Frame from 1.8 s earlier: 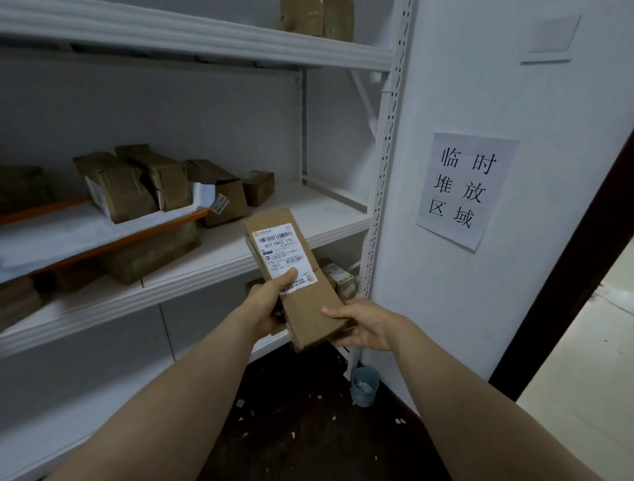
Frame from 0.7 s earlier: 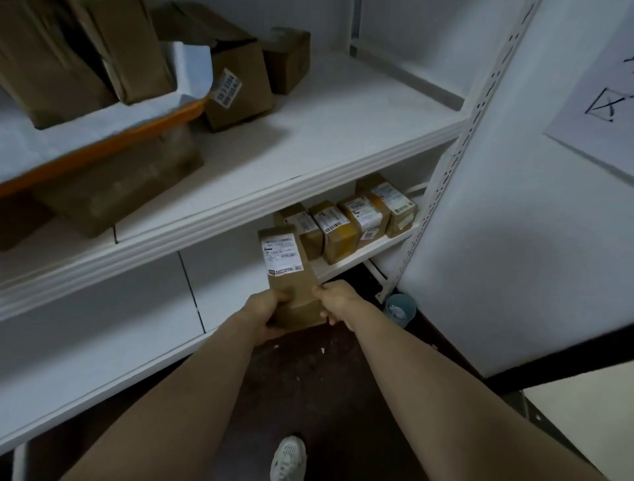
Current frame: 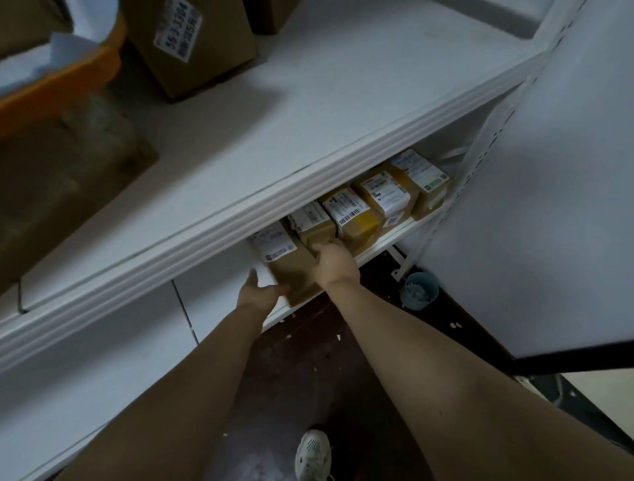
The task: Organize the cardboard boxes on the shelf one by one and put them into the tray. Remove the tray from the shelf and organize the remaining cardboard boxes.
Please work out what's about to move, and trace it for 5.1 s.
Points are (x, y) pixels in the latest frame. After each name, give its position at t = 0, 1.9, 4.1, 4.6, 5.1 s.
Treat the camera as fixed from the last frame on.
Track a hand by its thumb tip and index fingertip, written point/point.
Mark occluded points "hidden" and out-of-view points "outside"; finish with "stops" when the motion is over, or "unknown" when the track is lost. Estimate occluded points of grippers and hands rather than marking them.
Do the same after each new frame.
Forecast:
slim cardboard box with shipping label: (285, 260) (280, 254) (298, 274) stops
orange tray with white paper liner and parcels: (54, 74) (54, 74) outside (45, 132) (339, 153)
left hand: (289, 284)/(253, 269) (328, 288)/(321, 278) outside unknown
right hand: (320, 263)/(314, 249) (336, 262)/(350, 244) outside outside (565, 454)/(516, 294)

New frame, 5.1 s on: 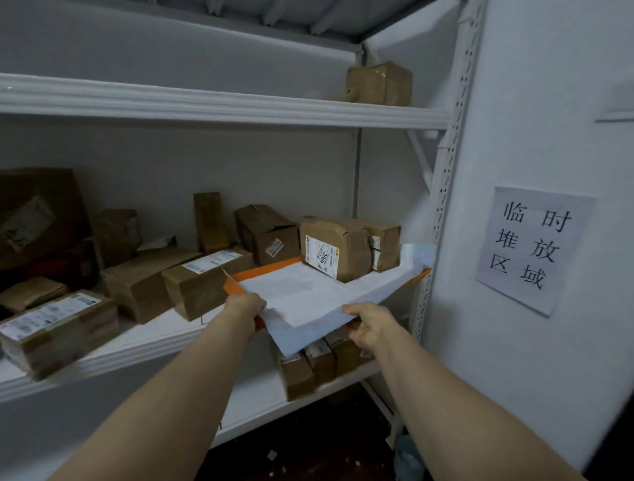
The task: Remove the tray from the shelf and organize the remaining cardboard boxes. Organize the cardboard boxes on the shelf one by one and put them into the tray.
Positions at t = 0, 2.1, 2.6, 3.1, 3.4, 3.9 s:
orange tray with white paper liner and parcels: (322, 288) (340, 278) (349, 271) (364, 268) (369, 269) (377, 262)
left hand: (266, 302)/(250, 303) (306, 303)/(307, 289) (349, 302)/(342, 286) (362, 300)/(355, 287) (364, 269)/(357, 268) (289, 232)/(287, 231)

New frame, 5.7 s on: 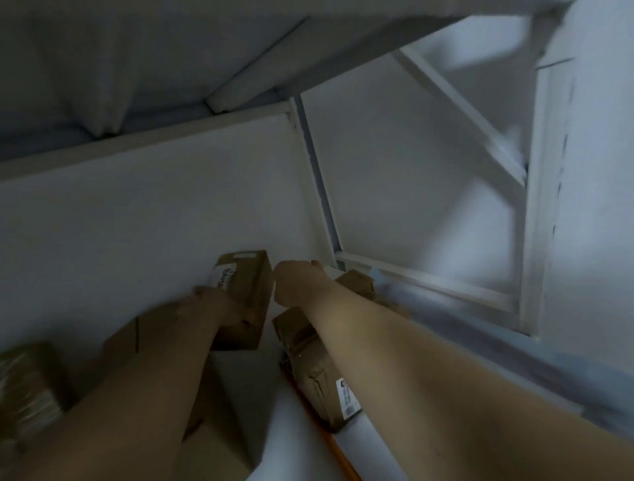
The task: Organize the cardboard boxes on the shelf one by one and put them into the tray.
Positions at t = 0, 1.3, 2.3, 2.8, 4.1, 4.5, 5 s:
small INS BAHA cardboard box: (241, 298) (486, 419) outside outside outside outside hidden
left hand: (253, 310)/(189, 285) outside/(458, 436) outside/(491, 215) outside unknown
right hand: (282, 283)/(280, 279) (545, 429)/(545, 323) outside outside outside outside unknown

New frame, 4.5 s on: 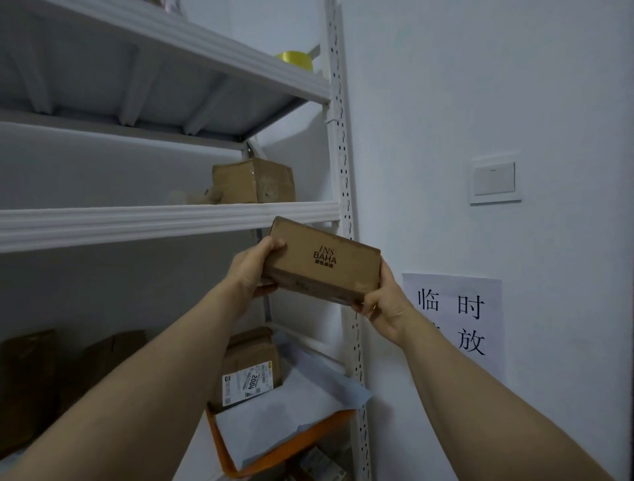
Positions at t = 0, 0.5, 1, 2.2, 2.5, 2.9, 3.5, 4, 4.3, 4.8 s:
small INS BAHA cardboard box: (323, 262) (278, 173) (150, 163) (143, 176) stops
long taped cardboard box with small end sticker: (104, 359) (104, 359) (104, 359) (104, 359) (104, 359) (104, 359) (104, 359) (101, 388) (106, 387) (118, 381)
left hand: (282, 243)/(281, 250) (197, 120)/(210, 145) (71, 166)/(72, 139) (7, 268)/(46, 254) outside outside outside (51, 391)/(48, 395) (71, 387)/(71, 387) (94, 378)/(91, 375)
right hand: (364, 316)/(358, 256) (294, 215)/(325, 166) (135, 186)/(169, 118) (87, 305)/(87, 278) (42, 418)/(29, 409) outside (87, 441)/(87, 437) (125, 382)/(141, 363) (115, 383)/(133, 368) (137, 361)/(138, 361)

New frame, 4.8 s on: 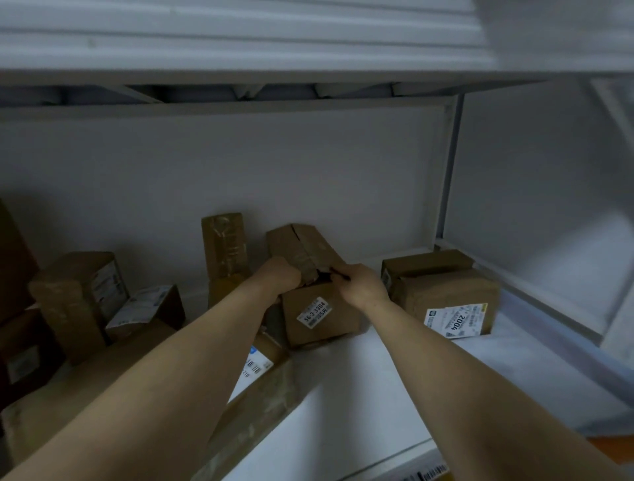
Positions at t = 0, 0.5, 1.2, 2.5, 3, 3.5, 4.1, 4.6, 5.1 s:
long taped cardboard box with small end sticker: (312, 286) (319, 287) (317, 285) (367, 316) (417, 372) (477, 438) (491, 430) (466, 439) (402, 443)
left hand: (295, 280)/(295, 278) (301, 287)/(303, 291) (289, 277)/(289, 277) (316, 325)/(309, 375) outside unknown
right hand: (336, 271)/(332, 268) (295, 311)/(342, 272) (292, 311)/(339, 271) (393, 369)/(398, 363) outside/(470, 474) outside outside outside outside

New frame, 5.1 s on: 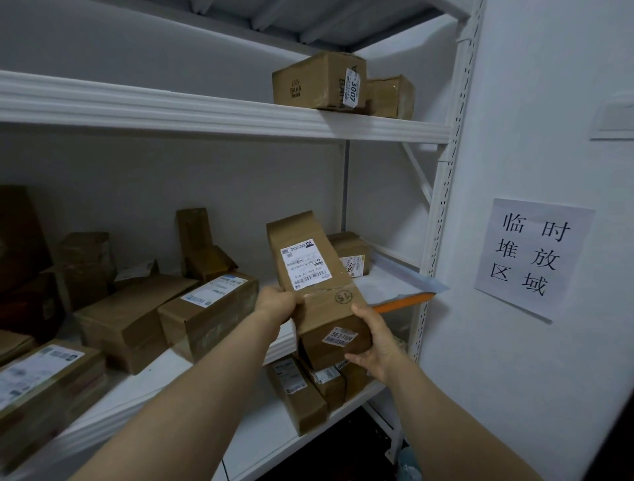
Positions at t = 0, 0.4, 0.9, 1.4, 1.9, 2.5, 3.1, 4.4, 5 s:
long taped cardboard box with small end sticker: (317, 290) (309, 307) (309, 312) (309, 311) (300, 312) (286, 300) (314, 306) (328, 298) (342, 322)
left hand: (299, 302)/(300, 299) (318, 290)/(297, 305) (312, 345)/(305, 335) (331, 330)/(264, 319) (301, 298)/(254, 300) (310, 315)/(267, 308) (312, 307)/(297, 312) (313, 289)/(304, 310) (316, 344)/(327, 318)
right hand: (343, 306)/(350, 308) (305, 341)/(344, 303) (351, 332)/(357, 333) (335, 357)/(351, 350) (320, 330)/(319, 330) (309, 319)/(309, 328) (343, 313)/(336, 297) (352, 314)/(344, 322) (345, 308)/(363, 282)

